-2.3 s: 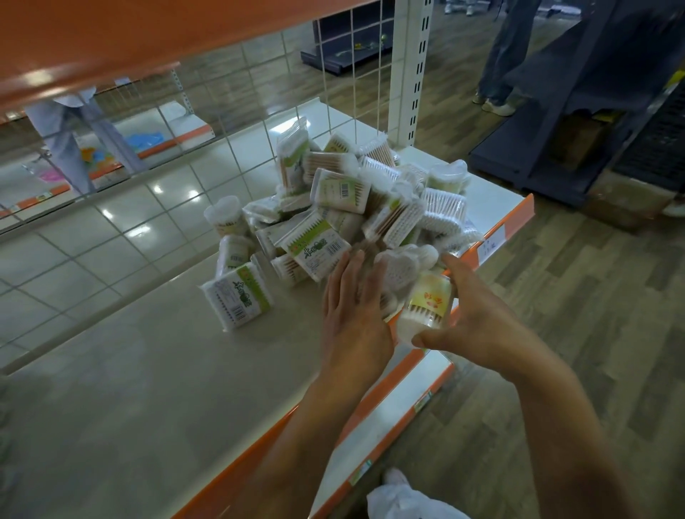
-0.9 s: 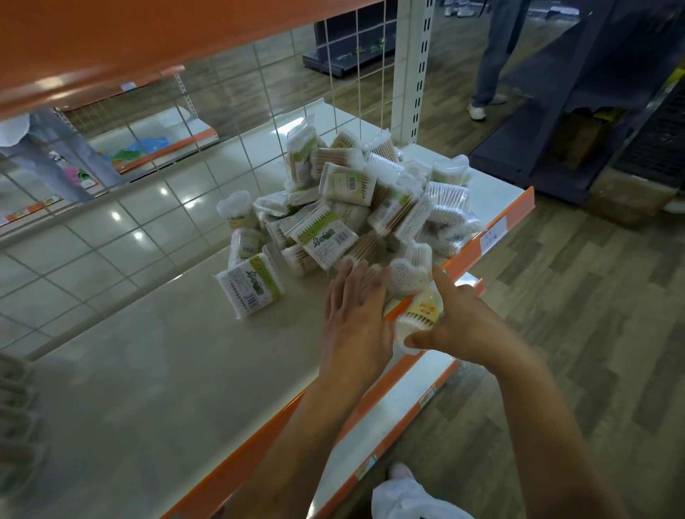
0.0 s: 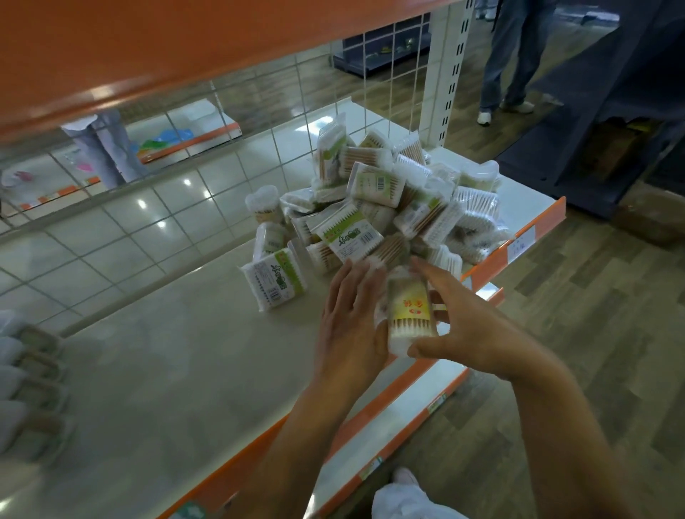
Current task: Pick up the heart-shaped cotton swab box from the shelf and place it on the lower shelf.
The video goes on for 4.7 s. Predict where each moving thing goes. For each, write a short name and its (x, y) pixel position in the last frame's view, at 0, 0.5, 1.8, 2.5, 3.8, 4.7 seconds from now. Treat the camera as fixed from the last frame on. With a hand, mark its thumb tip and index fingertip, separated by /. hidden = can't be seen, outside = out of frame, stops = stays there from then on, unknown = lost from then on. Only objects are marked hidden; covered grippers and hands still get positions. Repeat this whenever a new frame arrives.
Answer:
heart-shaped cotton swab box: (410, 312) (330, 300) (114, 398) (33, 466) (16, 484) (6, 473)
left hand: (398, 312)/(378, 267) (326, 326)/(289, 279) (151, 396)/(111, 376) (37, 481)/(3, 454) (27, 510)/outside (25, 492)/outside
right hand: (400, 352)/(409, 256) (334, 331)/(330, 259) (103, 390)/(88, 380) (48, 469)/(46, 440) (34, 475)/(50, 442) (36, 468)/(40, 441)

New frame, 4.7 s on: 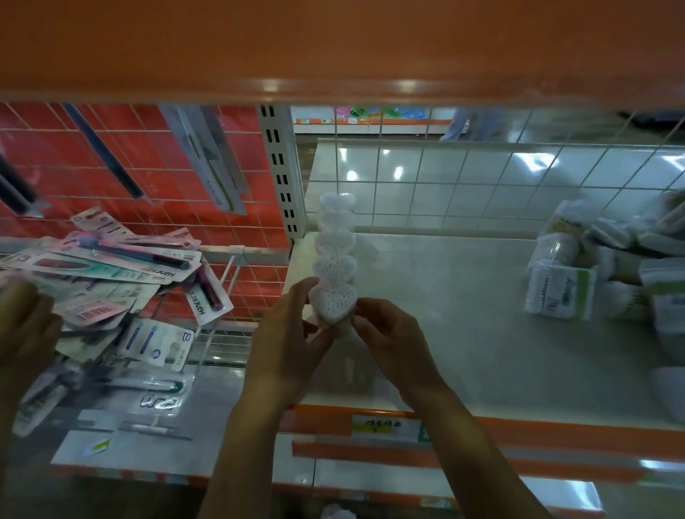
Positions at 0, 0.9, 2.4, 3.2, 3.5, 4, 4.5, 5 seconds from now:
heart-shaped cotton swab box: (670, 392) (670, 392) (640, 370) (559, 347) (520, 336) (430, 337) (360, 355) (336, 360)
left hand: (346, 326)/(321, 278) (435, 322)/(444, 271) (681, 385)/(666, 352) (554, 342)/(573, 327) (558, 361)/(525, 322) (476, 372)/(419, 307) (364, 372)/(355, 330) (343, 373)/(335, 338)
right hand: (353, 314)/(352, 297) (440, 315)/(442, 297) outside (572, 377)/(599, 333) (533, 363)/(545, 321) (439, 383)/(466, 325) (377, 396)/(382, 349) (350, 375)/(352, 348)

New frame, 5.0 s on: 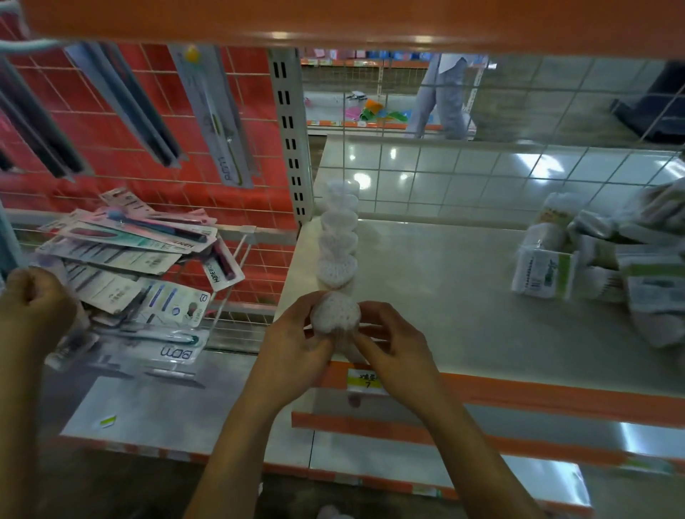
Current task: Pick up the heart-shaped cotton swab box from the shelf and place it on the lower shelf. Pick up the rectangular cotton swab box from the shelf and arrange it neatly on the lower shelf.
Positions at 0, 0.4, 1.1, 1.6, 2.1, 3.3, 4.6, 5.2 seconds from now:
heart-shaped cotton swab box: (336, 319) (334, 314) (334, 309) (333, 308) (334, 310) (320, 312) stops
heart-shaped cotton swab box: (560, 210) (560, 210) (560, 210) (560, 210) (560, 210) (560, 210) (563, 203) (501, 196)
left hand: (342, 327)/(337, 294) (336, 322)/(333, 287) (334, 318)/(332, 282) (331, 318)/(330, 283) (314, 319)/(309, 274) (520, 314)/(524, 259) (528, 260)/(508, 218) (500, 230)/(475, 185)
right hand: (349, 325)/(351, 306) (342, 319)/(348, 304) (338, 315)/(346, 300) (338, 316)/(345, 300) (343, 319)/(353, 299) (537, 294)/(552, 279) (570, 208)/(574, 178) (498, 190)/(510, 171)

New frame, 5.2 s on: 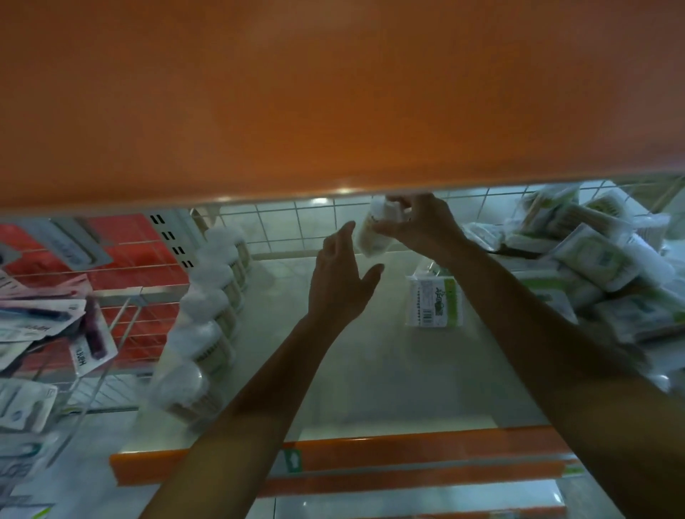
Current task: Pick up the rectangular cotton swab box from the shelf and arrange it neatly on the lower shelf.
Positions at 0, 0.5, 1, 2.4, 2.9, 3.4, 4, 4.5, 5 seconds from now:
heart-shaped cotton swab box: (379, 226) (317, 239) (276, 236) hidden (263, 246) stops
rectangular green-label cotton swab pack: (433, 302) (433, 302) (433, 302) (433, 302) (433, 302) (440, 304) (432, 287) (408, 263) (419, 235)
left hand: (380, 263)/(348, 219) (310, 255)/(300, 230) (270, 246)/(258, 227) (262, 247)/(257, 228) (397, 266)/(389, 243) (433, 307)/(427, 267) (410, 280)/(405, 260) (378, 264)/(389, 261) (393, 242)/(387, 238)
right hand: (368, 223)/(384, 199) (300, 249)/(311, 220) (298, 266)/(310, 237) (350, 249)/(355, 233) (400, 231)/(394, 219) (434, 241)/(424, 232) (449, 245)/(424, 235) (409, 259)/(402, 232) (413, 218)/(415, 209)

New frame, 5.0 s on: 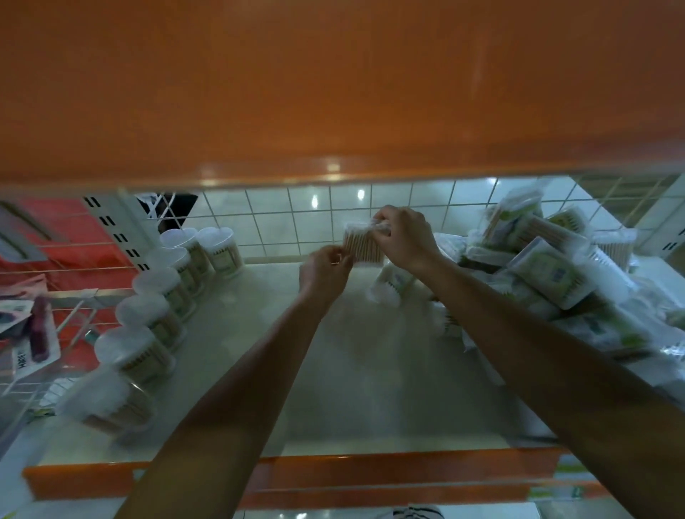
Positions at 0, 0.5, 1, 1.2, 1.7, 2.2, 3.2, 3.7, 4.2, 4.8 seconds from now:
heart-shaped cotton swab box: (391, 285) (391, 285) (391, 285) (393, 276) (385, 284) (368, 281) (327, 275) (329, 272) (267, 282) (223, 270)
left hand: (351, 251)/(347, 246) (351, 253)/(347, 252) (358, 250)/(350, 258) (405, 272)/(377, 275) (395, 288)/(371, 259) (364, 270)/(359, 258) (320, 284)/(299, 281) (333, 294)/(328, 254) (269, 295)/(262, 277) (214, 285)/(213, 274)
right hand: (372, 227)/(376, 217) (377, 233)/(377, 230) (404, 227)/(402, 215) (403, 249)/(396, 232) (398, 266)/(384, 252) (380, 282)/(369, 261) (343, 283)/(341, 247) (323, 286)/(326, 244) (303, 292)/(304, 262) (287, 303)/(288, 273)

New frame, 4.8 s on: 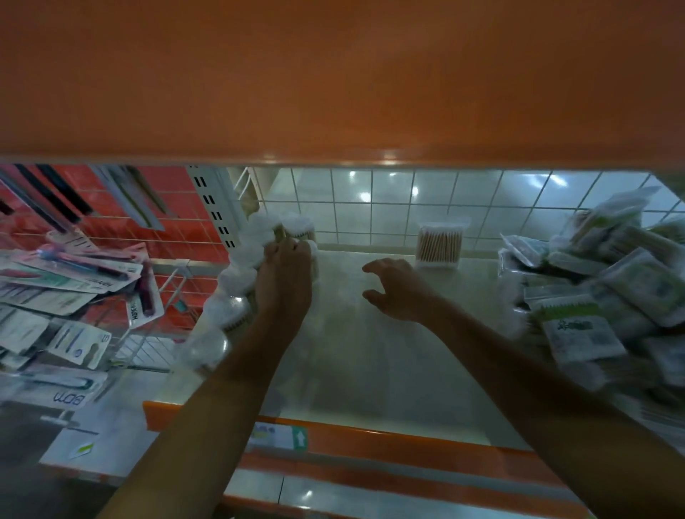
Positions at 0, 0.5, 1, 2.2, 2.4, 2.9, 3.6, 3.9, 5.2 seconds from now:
rectangular green-label cotton swab pack: (576, 325) (576, 325) (576, 325) (576, 325) (576, 325) (567, 313) (540, 262) (491, 257) (456, 253)
left hand: (298, 265)/(297, 255) (290, 251)/(289, 241) (294, 254)/(290, 237) (429, 288)/(433, 265) (475, 300)/(476, 288) (550, 321)/(533, 311) (525, 283)/(511, 258) (488, 271)/(465, 237) (434, 252)/(419, 237)
right hand: (362, 290)/(363, 261) (349, 294)/(353, 266) (355, 295)/(357, 271) (435, 297)/(435, 264) (477, 283)/(478, 256) (557, 309)/(563, 280) (508, 256)/(521, 234) (494, 251)/(488, 234) (460, 266)/(468, 246)

